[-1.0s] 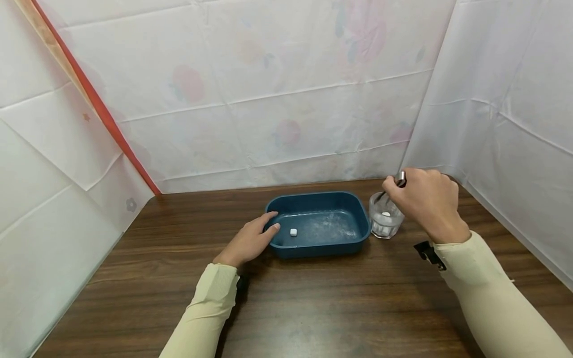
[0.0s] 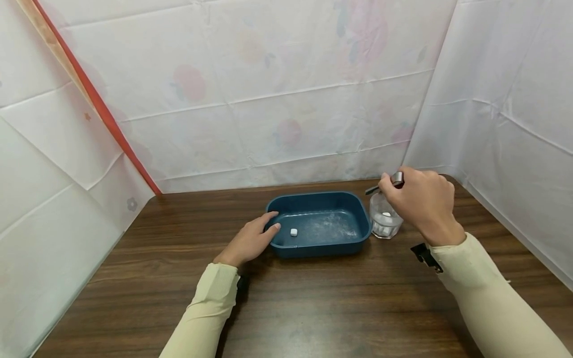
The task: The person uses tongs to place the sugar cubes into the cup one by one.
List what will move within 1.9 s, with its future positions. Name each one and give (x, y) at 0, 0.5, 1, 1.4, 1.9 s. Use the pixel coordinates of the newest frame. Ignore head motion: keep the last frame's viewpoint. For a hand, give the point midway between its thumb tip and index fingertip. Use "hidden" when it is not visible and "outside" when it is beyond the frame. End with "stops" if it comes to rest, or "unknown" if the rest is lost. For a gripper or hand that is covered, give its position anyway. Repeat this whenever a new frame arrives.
metal tongs: (383, 185) (375, 189) (366, 195) (352, 202) (337, 211)
right hand: (393, 185) (382, 190) (372, 196) (355, 205) (338, 215)

